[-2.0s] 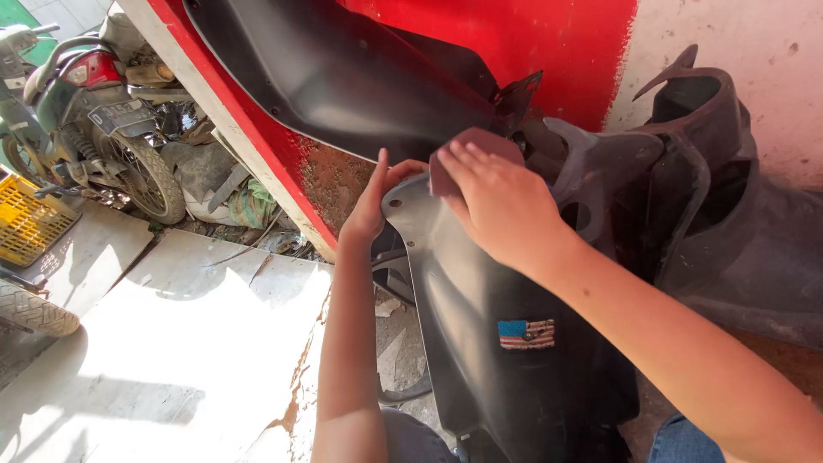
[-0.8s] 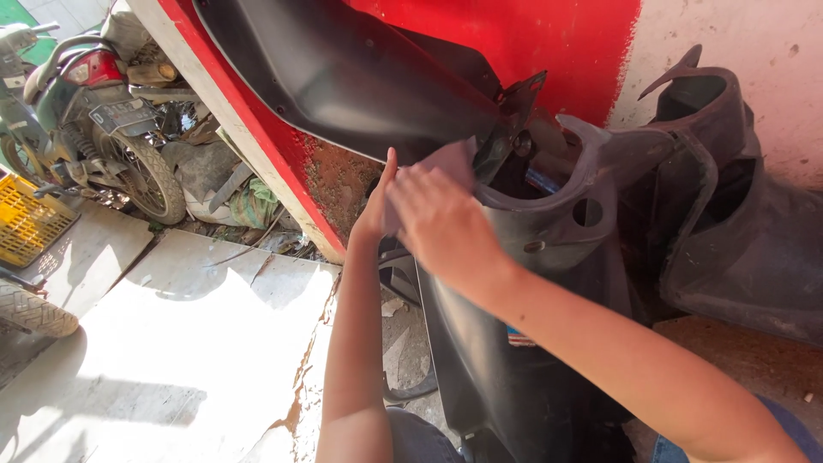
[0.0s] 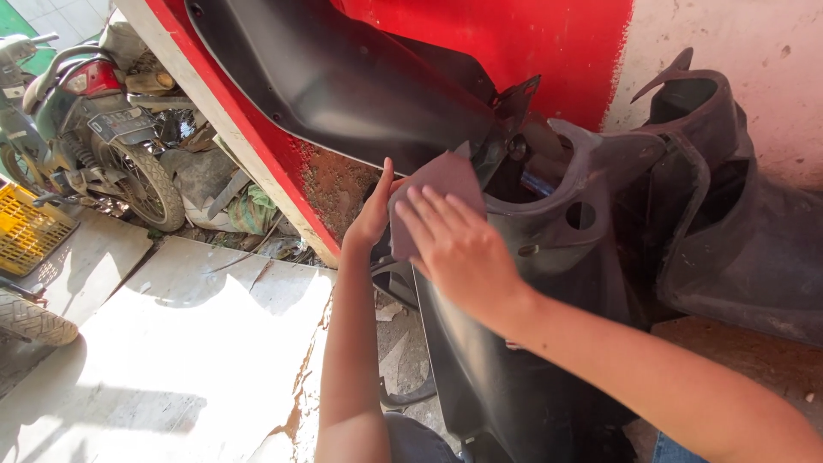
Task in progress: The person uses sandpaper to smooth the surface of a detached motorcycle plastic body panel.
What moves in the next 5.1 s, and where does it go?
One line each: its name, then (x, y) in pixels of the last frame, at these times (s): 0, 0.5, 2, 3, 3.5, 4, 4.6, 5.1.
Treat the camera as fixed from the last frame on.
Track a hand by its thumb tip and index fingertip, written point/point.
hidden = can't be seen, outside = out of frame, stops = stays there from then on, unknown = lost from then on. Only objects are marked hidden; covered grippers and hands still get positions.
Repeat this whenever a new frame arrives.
reddish-brown sandpaper: (435, 202) (464, 230) (471, 232) (497, 276) (514, 266) (521, 260) (483, 276) (470, 290)
left hand: (384, 164)/(416, 178) (378, 163)/(419, 176) (378, 166)/(421, 181) (369, 170)/(401, 178) (379, 176)/(397, 167) (373, 165)/(408, 173) (372, 163)/(407, 171) (388, 198)/(370, 157)
right hand: (416, 261)/(406, 200) (470, 261)/(441, 228) (473, 268)/(454, 230) (510, 299)/(481, 276) (515, 305)/(488, 273) (526, 293)/(501, 263) (478, 286)/(462, 253) (472, 312)/(454, 277)

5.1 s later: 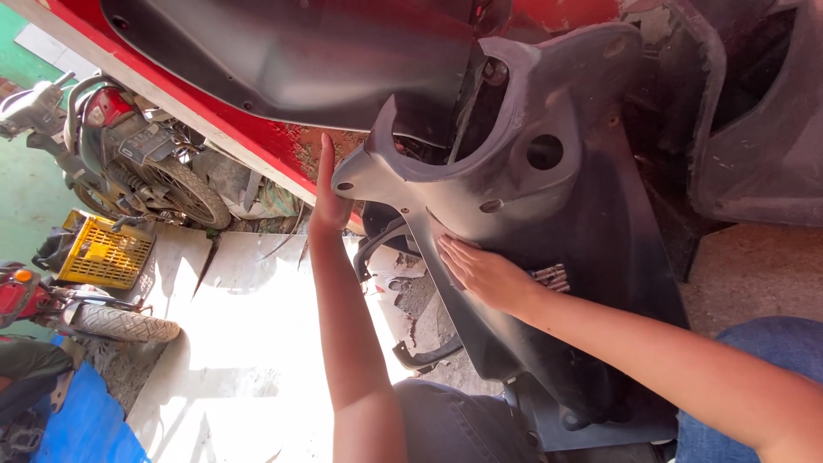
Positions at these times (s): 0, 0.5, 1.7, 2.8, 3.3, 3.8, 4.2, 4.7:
black plastic body panel with flag sticker: (540, 244) (547, 244) (527, 245) (536, 240) (529, 240) (530, 240) (527, 241) (520, 237)
reddish-brown sandpaper: (459, 255) (446, 231) (505, 215) (502, 220) (512, 203) (477, 239) (466, 241) (475, 206)
left hand: (358, 174)/(327, 135) (362, 177)/(331, 135) (332, 150)/(357, 134) (393, 152)/(391, 120) (426, 150)/(424, 117) (437, 144)/(435, 119) (440, 148)/(437, 118) (447, 155)/(431, 121)
right hand: (467, 276)/(439, 244) (451, 277)/(435, 229) (521, 238)/(475, 230) (532, 256)/(483, 247) (521, 245)/(488, 228) (506, 255)/(466, 247) (494, 263)/(453, 251) (496, 231)/(447, 224)

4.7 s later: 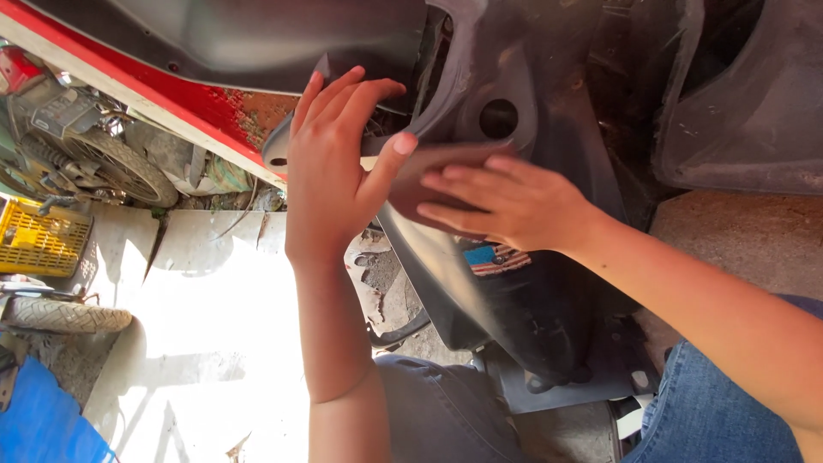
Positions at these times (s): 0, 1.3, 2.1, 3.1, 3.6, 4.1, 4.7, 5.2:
black plastic body panel with flag sticker: (499, 221) (509, 226) (521, 226) (514, 216) (518, 211) (523, 212) (522, 215) (516, 219)
reddish-brown sandpaper: (447, 184) (462, 223) (486, 222) (518, 213) (532, 188) (527, 202) (530, 190) (529, 188)
left hand: (414, 130)/(394, 89) (430, 133)/(383, 125) (447, 131)/(402, 127) (450, 126)/(409, 133) (457, 120)/(418, 130) (435, 122)/(405, 152) (427, 123)/(400, 157) (422, 122)/(397, 152)
right hand: (471, 211)/(418, 205) (496, 257)/(448, 245) (504, 275)/(469, 239) (510, 219)/(537, 179) (549, 178)/(556, 141) (523, 213)/(562, 138) (501, 203)/(573, 135) (496, 198)/(568, 132)

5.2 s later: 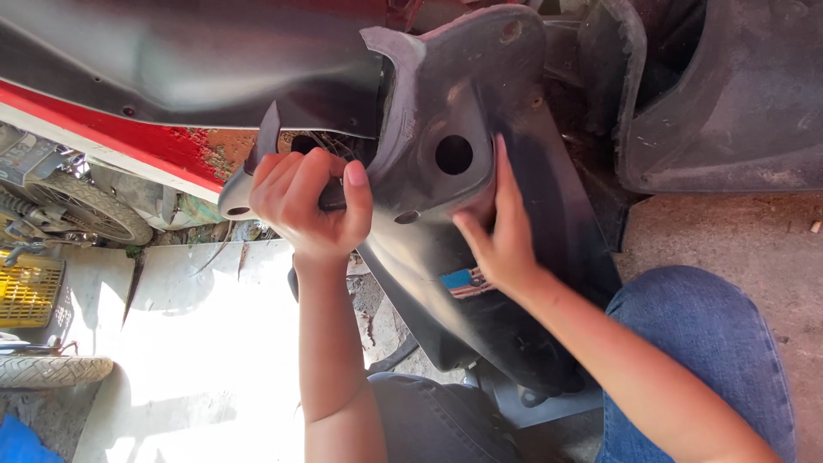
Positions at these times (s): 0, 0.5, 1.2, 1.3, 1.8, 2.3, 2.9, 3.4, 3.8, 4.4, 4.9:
black plastic body panel with flag sticker: (463, 242) (466, 242) (467, 237) (468, 236) (469, 234) (465, 235) (466, 231) (462, 233) (466, 233) (452, 230) (447, 224)
reddish-brown sandpaper: (482, 202) (482, 202) (491, 162) (482, 175) (483, 174) (476, 185) (432, 217) (414, 248) (416, 250) (466, 236) (487, 202)
left hand: (355, 157)/(338, 186) (348, 158)/(330, 189) (350, 156)/(334, 184) (350, 156)/(332, 186) (338, 155)/(326, 186) (340, 152)/(326, 182) (339, 151)/(325, 180) (338, 157)/(323, 184) (341, 154)/(324, 183) (299, 155)/(292, 188) (274, 155)/(279, 175)
right hand: (452, 215)/(512, 144) (471, 206)/(505, 149) (501, 197)/(505, 138) (503, 194)/(503, 152) (489, 202)/(498, 139) (477, 213)/(500, 156) (410, 268)/(417, 216) (423, 306)/(407, 253) (421, 299)/(405, 252) (455, 281)/(456, 228) (465, 235)/(489, 179)

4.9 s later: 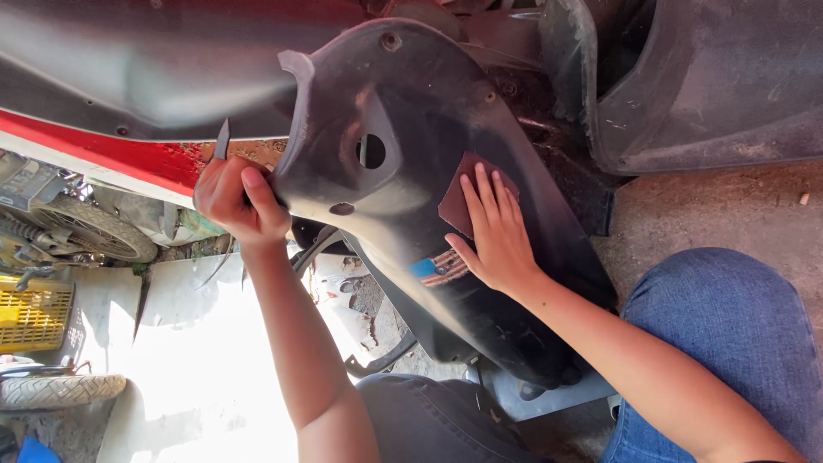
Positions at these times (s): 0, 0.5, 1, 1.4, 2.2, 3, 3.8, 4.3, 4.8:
reddish-brown sandpaper: (471, 197) (474, 172) (473, 183) (472, 165) (475, 159) (470, 150) (474, 150) (463, 157) (458, 172)
right hand: (452, 231)/(471, 174) (461, 202)/(475, 153) (459, 193)/(461, 150) (464, 171)/(468, 126) (467, 161)/(474, 122) (469, 144)/(469, 109) (470, 150)/(485, 122) (463, 165)/(477, 127) (449, 190)/(469, 140)

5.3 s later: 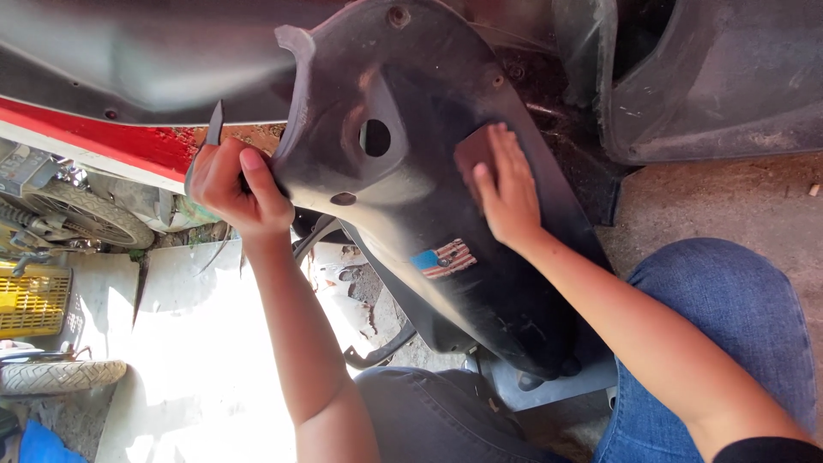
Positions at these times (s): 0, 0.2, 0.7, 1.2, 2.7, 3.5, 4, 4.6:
reddish-brown sandpaper: (480, 158) (476, 166) (469, 172) (484, 155) (452, 195) (460, 195) (469, 197) (488, 189)
right hand: (473, 174)/(489, 130) (478, 169)/(503, 128) (464, 187)/(477, 139) (479, 164)/(494, 124) (447, 214)/(461, 160) (460, 214)/(476, 162) (468, 213)/(484, 166) (494, 194)/(515, 155)

